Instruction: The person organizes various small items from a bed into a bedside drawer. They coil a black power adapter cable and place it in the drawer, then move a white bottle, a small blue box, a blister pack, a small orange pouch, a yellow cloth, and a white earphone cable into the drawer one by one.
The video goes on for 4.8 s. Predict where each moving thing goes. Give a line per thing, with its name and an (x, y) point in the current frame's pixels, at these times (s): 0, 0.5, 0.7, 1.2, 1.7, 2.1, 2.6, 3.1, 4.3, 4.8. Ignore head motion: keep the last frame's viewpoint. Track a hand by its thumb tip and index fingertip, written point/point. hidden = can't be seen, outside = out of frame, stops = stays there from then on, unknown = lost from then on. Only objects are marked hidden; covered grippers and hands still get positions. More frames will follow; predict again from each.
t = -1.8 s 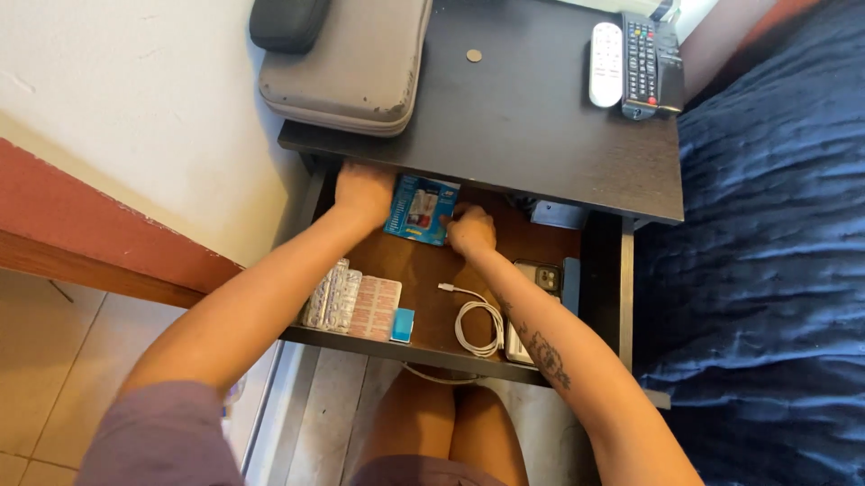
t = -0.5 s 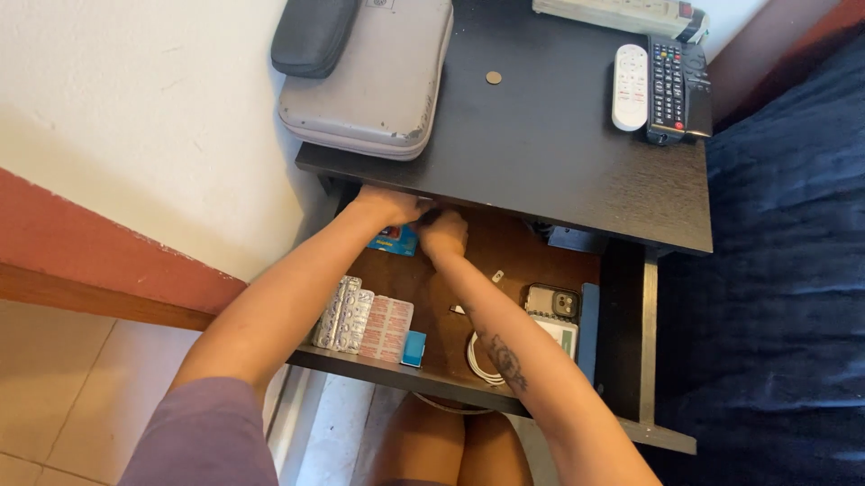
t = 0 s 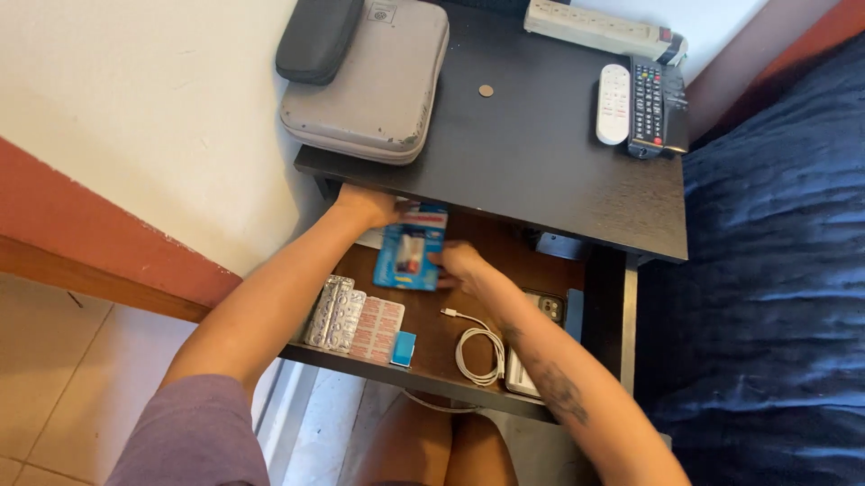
blue SinteSolda adhesive pack: (412, 247) (454, 281) (414, 313) (237, 434) (179, 427) (160, 434) (463, 206) (558, 136) hidden hidden
white deodorant with blue cap: hidden hidden (188, 465) (188, 465) (154, 462) (236, 389) (355, 284) (497, 159) hidden hidden
left hand: (395, 193)/(385, 190) (413, 222)/(407, 223) (411, 325)/(405, 310) (220, 460)/(217, 442) (191, 449)/(153, 447) (234, 366)/(213, 347) (469, 213)/(458, 173) (503, 111)/(499, 109) outside outside
right hand: (426, 255)/(434, 249) (472, 293)/(466, 285) (442, 327)/(432, 308) (278, 453)/(277, 436) (228, 394)/(231, 381) (218, 396)/(219, 401) (512, 233)/(507, 254) (557, 164)/(594, 165) outside outside

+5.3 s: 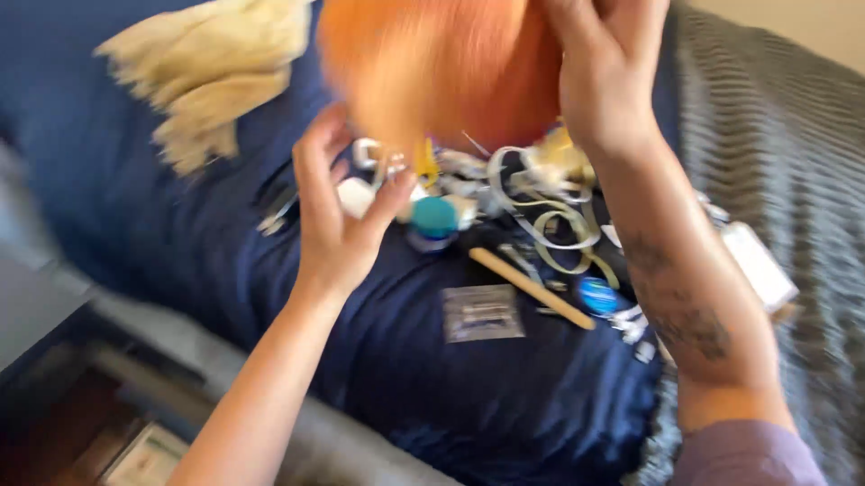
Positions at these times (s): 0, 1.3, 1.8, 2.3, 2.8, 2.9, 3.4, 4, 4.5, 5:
gold organza drawstring bag: (557, 162) (557, 162) (557, 162) (557, 162) (557, 162) (557, 162) (557, 162) (557, 162) (572, 145) (607, 120)
left hand: (403, 182)/(350, 125) outside outside outside outside outside outside (488, 228)/(483, 217) (578, 158)/(544, 126) (609, 147)/(598, 124)

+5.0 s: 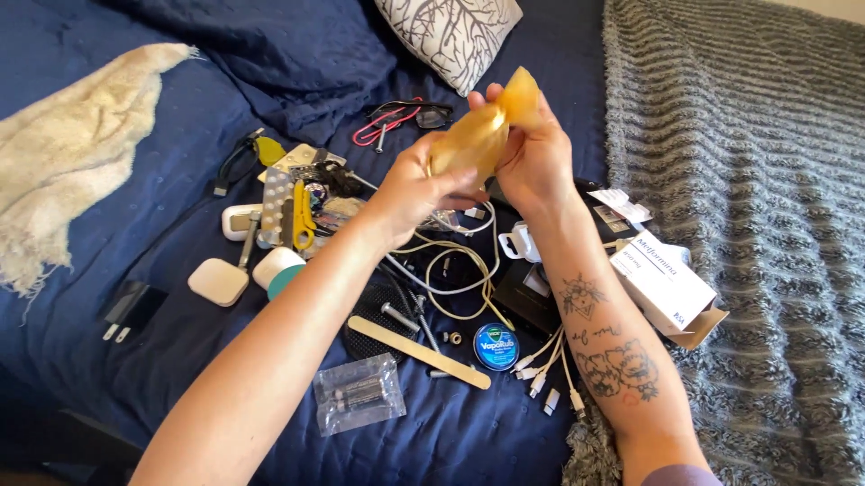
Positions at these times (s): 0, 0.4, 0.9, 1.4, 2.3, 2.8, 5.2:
gold organza drawstring bag: (476, 138) (407, 137) (377, 146) (373, 177) (340, 238) (330, 243) hidden
left hand: (475, 170)/(467, 143) (407, 155)/(402, 138) (355, 151)/(356, 148) (328, 179)/(319, 136) (338, 207)/(320, 231) (269, 222)/(259, 264) unknown
right hand: (518, 94)/(515, 85) (455, 131)/(459, 112) (417, 155)/(410, 162) (394, 178)/(397, 176) (345, 207)/(339, 159) (401, 177)/(394, 180) unknown

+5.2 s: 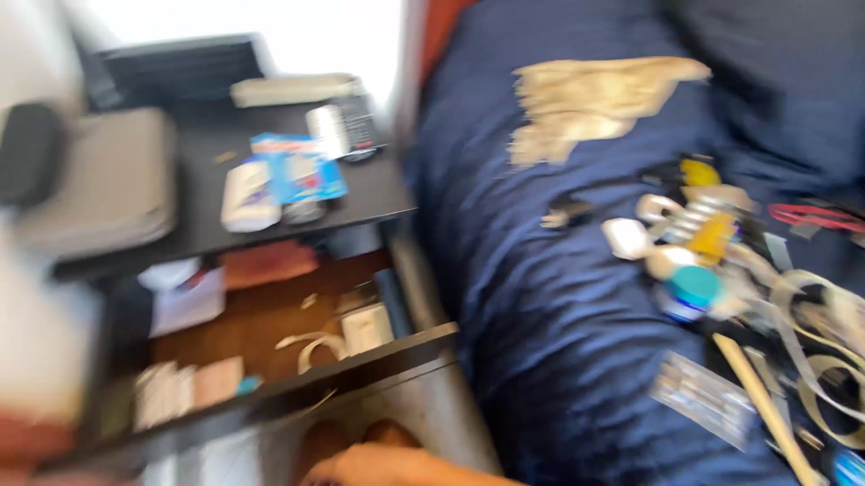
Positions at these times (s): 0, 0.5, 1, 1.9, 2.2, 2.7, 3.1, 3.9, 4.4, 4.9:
gold organza drawstring bag: hidden hidden hidden (330, 275) (335, 269) (349, 266) (352, 263) (386, 272) (424, 283) hidden
white round cable: (818, 317) (818, 317) (818, 317) (818, 317) (818, 317) (818, 317) (818, 317) (818, 317) (818, 317) (854, 344)

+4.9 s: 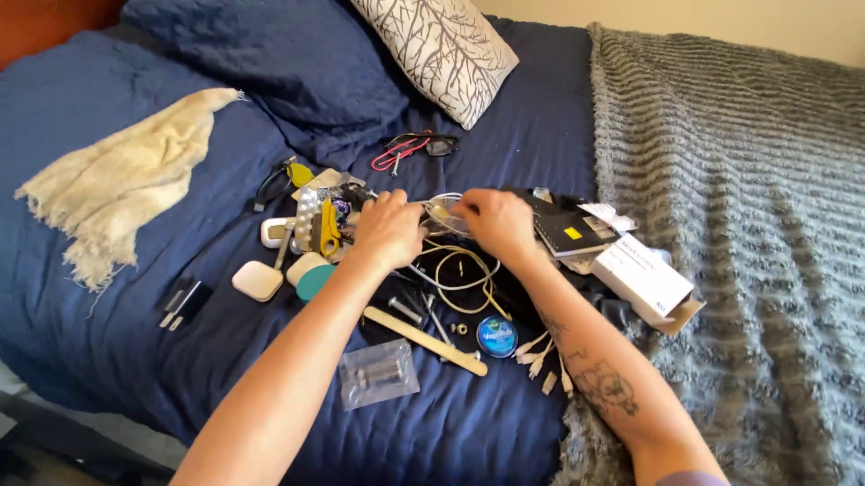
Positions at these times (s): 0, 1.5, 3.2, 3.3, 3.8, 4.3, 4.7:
cream flat charging cable: (462, 277) (438, 253) (232, 263) (226, 336) (172, 473) (163, 474) outside
white round cable: (453, 223) (449, 178) (517, 197) (483, 197) (446, 243) stops
left hand: (424, 225)/(416, 215) (399, 156)/(402, 164) unknown
right hand: (454, 206)/(460, 207) (476, 149)/(475, 156) (508, 226)/(475, 166) (515, 223)/(453, 163) outside (169, 472)/(149, 387) (140, 479)/outside

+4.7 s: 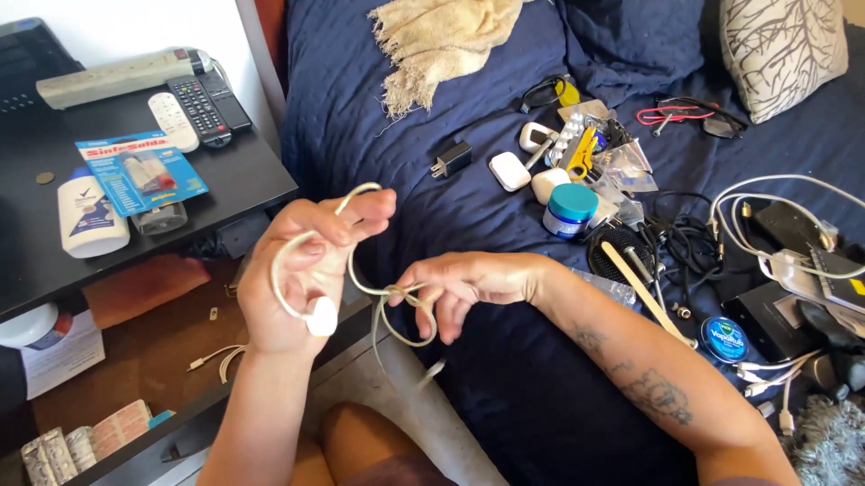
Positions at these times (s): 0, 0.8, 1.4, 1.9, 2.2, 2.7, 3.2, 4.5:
gold organza drawstring bag: (254, 269) (254, 269) (254, 269) (254, 269) (264, 262) (260, 256) (234, 248) (313, 275)
cream flat charging cable: (378, 286) (429, 281) (401, 280) (427, 254) (407, 262) (408, 263) (407, 267) (362, 248)
left hand: (317, 255)/(350, 247) (437, 308)/(434, 306) (391, 297)/(419, 284) (376, 313)/(375, 302) (268, 272)/(247, 267) (278, 268)/(251, 264) (228, 242)/(281, 248) (307, 270)/(323, 251)
right hand: (416, 276)/(395, 310) (422, 265)/(418, 268) (410, 265)/(426, 276) (414, 257)/(423, 276) (407, 259)/(425, 288) (406, 256)/(424, 283) (409, 257)/(424, 284) (361, 273)/(347, 256)

